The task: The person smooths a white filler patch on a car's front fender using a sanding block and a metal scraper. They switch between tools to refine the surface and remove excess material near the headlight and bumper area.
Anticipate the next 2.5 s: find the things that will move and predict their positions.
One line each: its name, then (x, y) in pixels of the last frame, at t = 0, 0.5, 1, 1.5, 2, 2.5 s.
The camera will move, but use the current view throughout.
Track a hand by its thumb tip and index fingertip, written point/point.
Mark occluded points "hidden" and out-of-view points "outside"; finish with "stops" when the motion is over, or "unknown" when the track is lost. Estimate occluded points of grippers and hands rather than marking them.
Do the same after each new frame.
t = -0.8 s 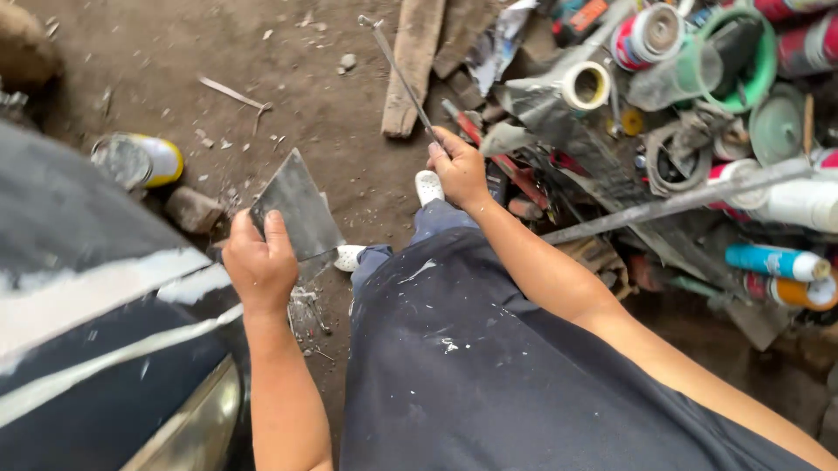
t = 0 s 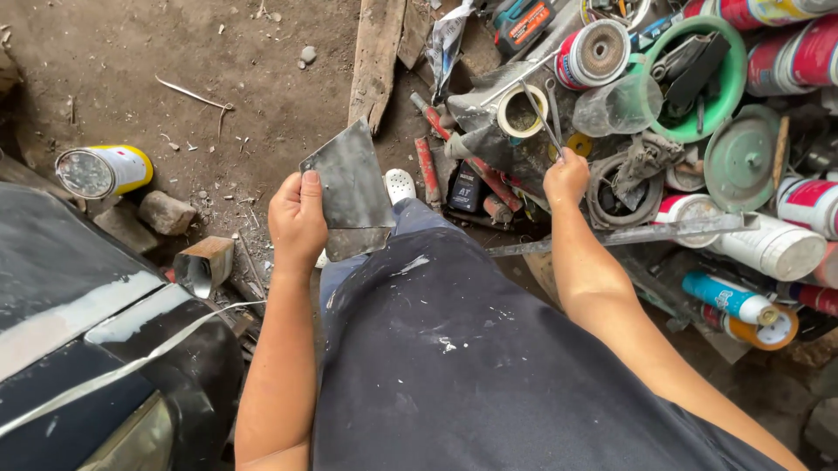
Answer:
thin metal wrench: (543, 120) (540, 151) (540, 151) (540, 151) (540, 151) hidden
flat metal scraper: (350, 178) (316, 201) (254, 315) (228, 437) (215, 405) (180, 239)
flat metal scraper: (351, 242) (339, 260) (272, 357) (248, 429) (172, 366) (173, 283)
left hand: (313, 176)/(317, 202) (288, 210)/(302, 229) (263, 361)/(262, 340) (202, 444)/(210, 414) (155, 386)/(176, 345) (171, 285)/(166, 262)
right hand: (559, 159)/(561, 148) (374, 164)/(370, 128) (251, 326)/(235, 275) (245, 441)/(203, 426) (229, 402)/(178, 402) (179, 227)/(130, 188)

